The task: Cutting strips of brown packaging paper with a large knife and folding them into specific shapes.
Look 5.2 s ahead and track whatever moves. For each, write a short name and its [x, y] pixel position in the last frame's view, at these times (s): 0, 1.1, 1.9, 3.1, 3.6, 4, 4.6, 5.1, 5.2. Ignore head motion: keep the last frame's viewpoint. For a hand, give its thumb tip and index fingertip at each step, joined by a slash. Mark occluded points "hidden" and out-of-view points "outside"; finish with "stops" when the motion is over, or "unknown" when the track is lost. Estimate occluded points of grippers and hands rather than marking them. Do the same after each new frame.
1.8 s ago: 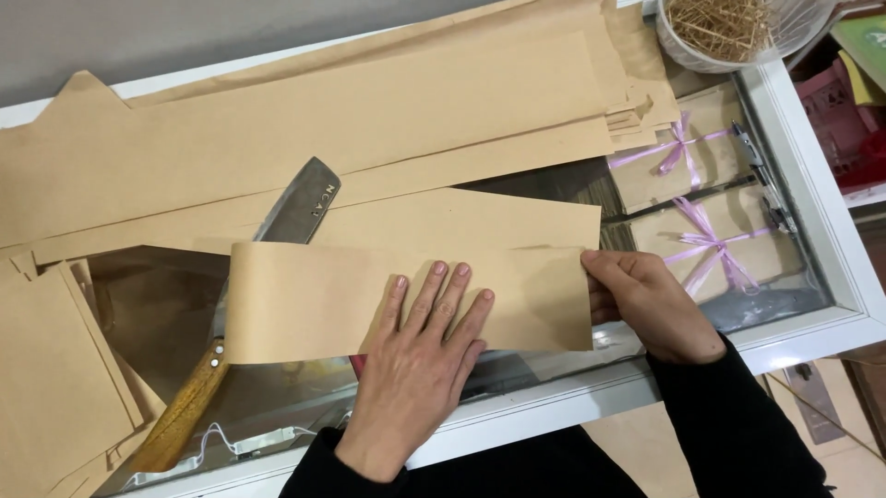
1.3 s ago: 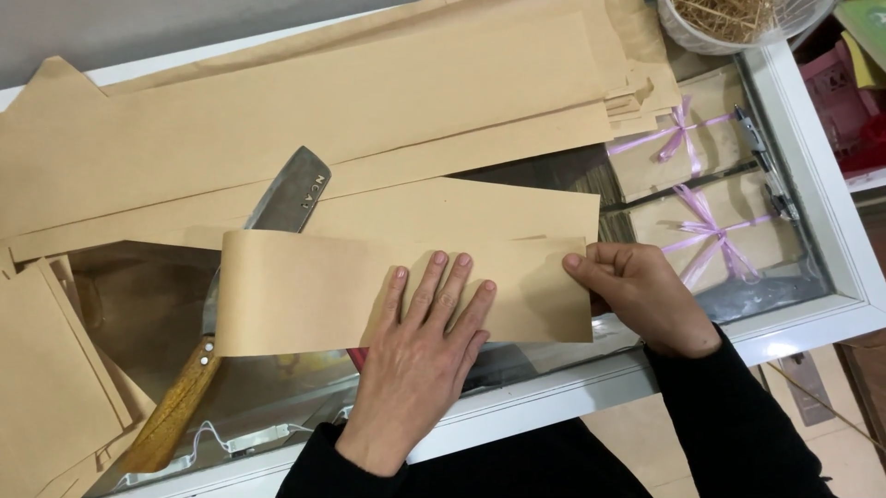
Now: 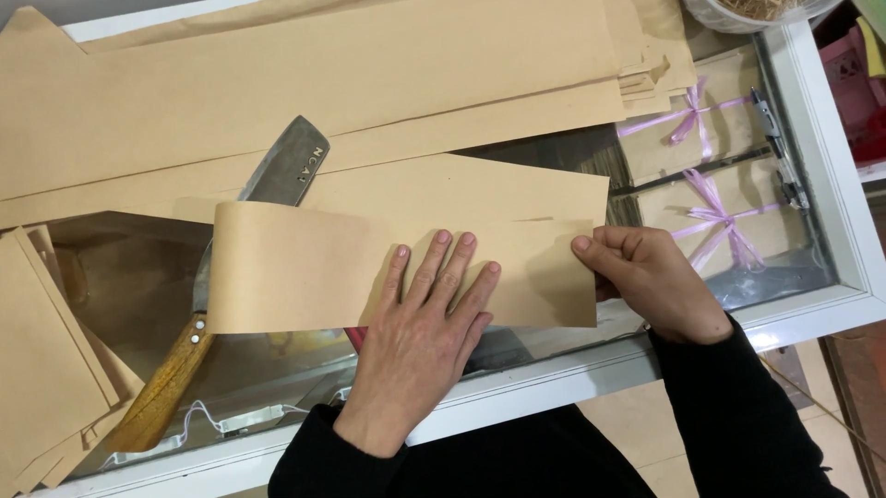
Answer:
folded brown paper strip: [401, 271] [402, 268] [564, 252] [570, 245] [563, 252] [565, 246] stops
red lighter: [354, 335] [354, 335] [354, 335] [354, 335] [354, 335] [341, 316] [323, 291] [355, 247] [362, 236]
left hand: [488, 314]/[498, 262] [487, 312]/[498, 260] [526, 314]/[514, 246] [418, 297]/[404, 234] [418, 294]/[401, 229] [359, 303]/[326, 243] [341, 287]/[324, 262] [357, 251]/[363, 238] [361, 244]/[365, 218]
right hand: [574, 240]/[580, 278] [572, 243]/[587, 277] [720, 219]/[727, 245] [727, 203]/[743, 208] [417, 281]/[407, 248] [412, 281]/[404, 245] [413, 297]/[397, 249] stops

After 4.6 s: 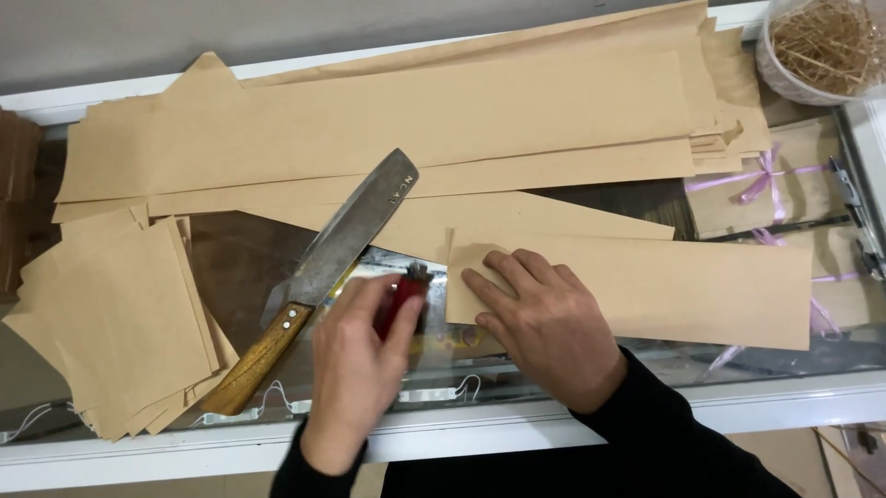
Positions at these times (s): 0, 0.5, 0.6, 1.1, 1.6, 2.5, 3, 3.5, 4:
red lighter: [403, 300] [437, 266] [444, 257] [443, 235] [444, 221] [437, 282] [439, 290] [439, 312] [436, 258]
left hand: [417, 299]/[404, 277] [436, 270]/[443, 259] [440, 264]/[447, 242] [439, 242]/[446, 227] [437, 231]/[444, 213] [433, 295]/[437, 280] [435, 303]/[439, 284] [425, 325]/[439, 303] [431, 264]/[437, 250]

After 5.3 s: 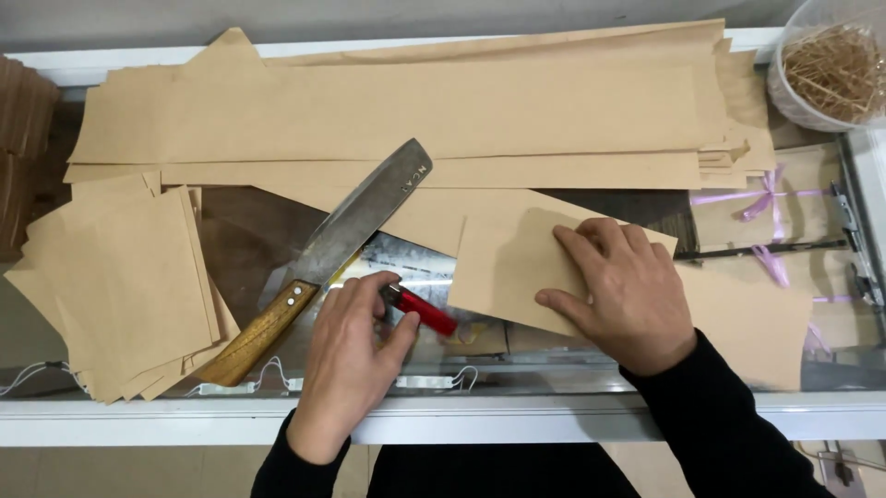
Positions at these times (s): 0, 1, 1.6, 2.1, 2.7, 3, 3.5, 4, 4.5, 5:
folded brown paper strip: [630, 299] [593, 357] [657, 324] [675, 320] stops
large knife with wooden handle: [318, 264] [318, 264] [325, 268] [391, 281] [407, 283] stops
red lighter: [421, 310] hidden [451, 313] stops
left hand: [412, 316]/[396, 277] [473, 293]/[469, 318] [323, 305]/[293, 276] [381, 320]/[351, 288] [389, 327]/[361, 293] stops
right hand: [538, 297]/[561, 232] [565, 326]/[557, 344] [640, 284]/[645, 312] [656, 261]/[644, 276] [669, 264]/[649, 276] stops

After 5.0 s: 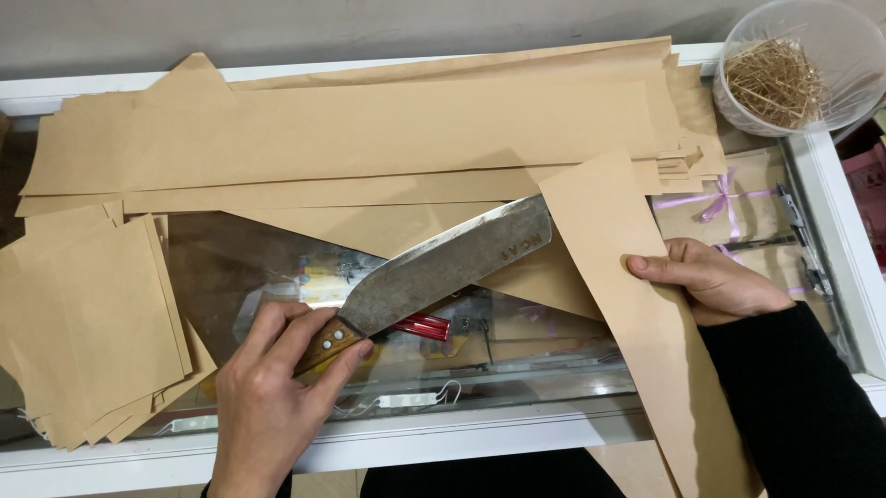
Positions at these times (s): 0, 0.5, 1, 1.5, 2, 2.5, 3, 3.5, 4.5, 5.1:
folded brown paper strip: [647, 324] [631, 328] [600, 351] [625, 351] [624, 356] [611, 358] [613, 360] [629, 352] [639, 360] [636, 362]
large knife with wooden handle: [377, 299] [399, 290] [444, 275] [420, 295] [430, 293] [445, 292] [444, 297] [428, 300] [404, 302] [414, 302]
left hand: [365, 346]/[333, 313] [388, 337]/[353, 305] [436, 310]/[404, 283] [410, 335]/[380, 302] [419, 335]/[391, 298] [430, 327]/[403, 291] [428, 332]/[403, 296] [414, 340]/[389, 303] [391, 342]/[366, 305] [401, 342]/[375, 304]
right hand: [632, 267]/[618, 281] [603, 273]/[608, 299] [564, 298]/[564, 317] [591, 297]/[628, 327] [588, 306]/[638, 330] [574, 307]/[557, 316] [578, 311]/[557, 311] [592, 306]/[593, 325] [606, 310]/[595, 326] [598, 312]/[621, 334]

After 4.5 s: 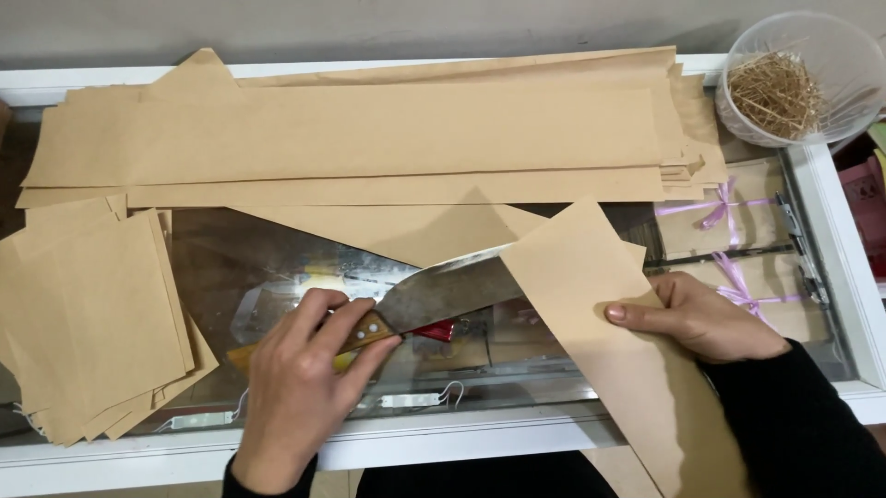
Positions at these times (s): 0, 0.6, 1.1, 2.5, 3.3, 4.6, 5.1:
folded brown paper strip: [640, 365] [636, 367] [626, 368] [642, 367] [621, 376] [615, 387] [633, 380]
large knife with wooden handle: [410, 303] [420, 302] [439, 301] [412, 305] [449, 301] [461, 308] [434, 307]
left hand: [394, 343]/[370, 305] [405, 343]/[378, 304] [419, 337]/[396, 301] [397, 344]/[373, 306] [431, 336]/[409, 301] [445, 340]/[422, 304] [418, 345]/[394, 309]
right hand: [607, 315]/[596, 330] [599, 317]/[622, 339] [589, 323]/[586, 336] [605, 320]/[596, 329] [584, 333]/[559, 330] [574, 344]/[558, 352] [592, 337]/[583, 349]

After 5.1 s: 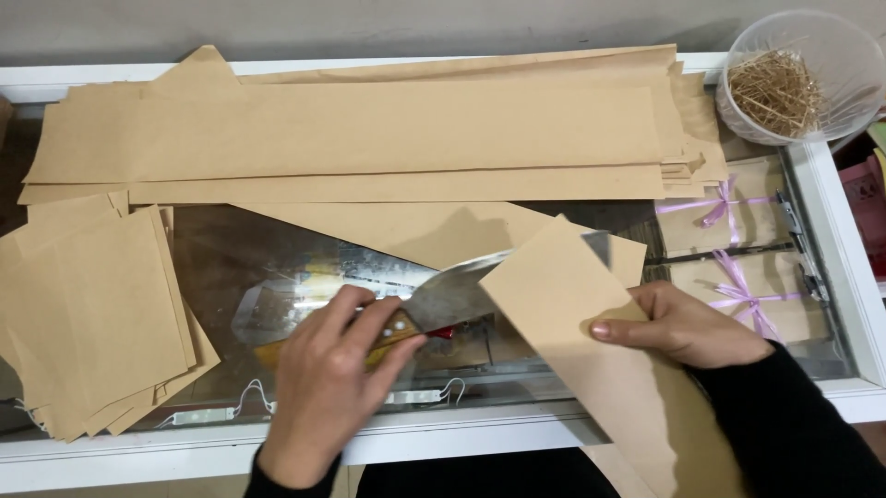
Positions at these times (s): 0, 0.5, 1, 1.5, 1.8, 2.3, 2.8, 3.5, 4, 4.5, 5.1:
folded brown paper strip: [634, 376] [653, 380] [633, 394] [616, 396] [639, 395] [630, 397] [618, 404] [614, 406] [653, 366] [636, 295] [633, 288]
large knife with wooden handle: [436, 303] [418, 306] [441, 304] [462, 298] [411, 307] [440, 301] [453, 300] [461, 296] [328, 267] [296, 261] [289, 265]
red lighter: [439, 332] [439, 332] [439, 332] [439, 332] [439, 332] [439, 332] [439, 332] [439, 332] [439, 332] [439, 332] [426, 318]
left hand: [420, 341]/[397, 304] [401, 343]/[378, 306] [421, 339]/[400, 304] [445, 334]/[422, 297] [395, 348]/[371, 307] [421, 337]/[399, 300] [435, 334]/[412, 297] [444, 335]/[423, 296] [330, 310]/[293, 285] [299, 297]/[261, 279] [434, 349]/[433, 312]
right hand: [593, 333]/[585, 346] [610, 336]/[599, 353] [588, 347]/[595, 363] [570, 354]/[568, 363] [589, 348]/[615, 362] [582, 353]/[591, 365] [569, 359]/[600, 368] [562, 362]/[603, 368] [603, 323]/[597, 317] [613, 213]/[611, 218] [623, 194]/[623, 191]

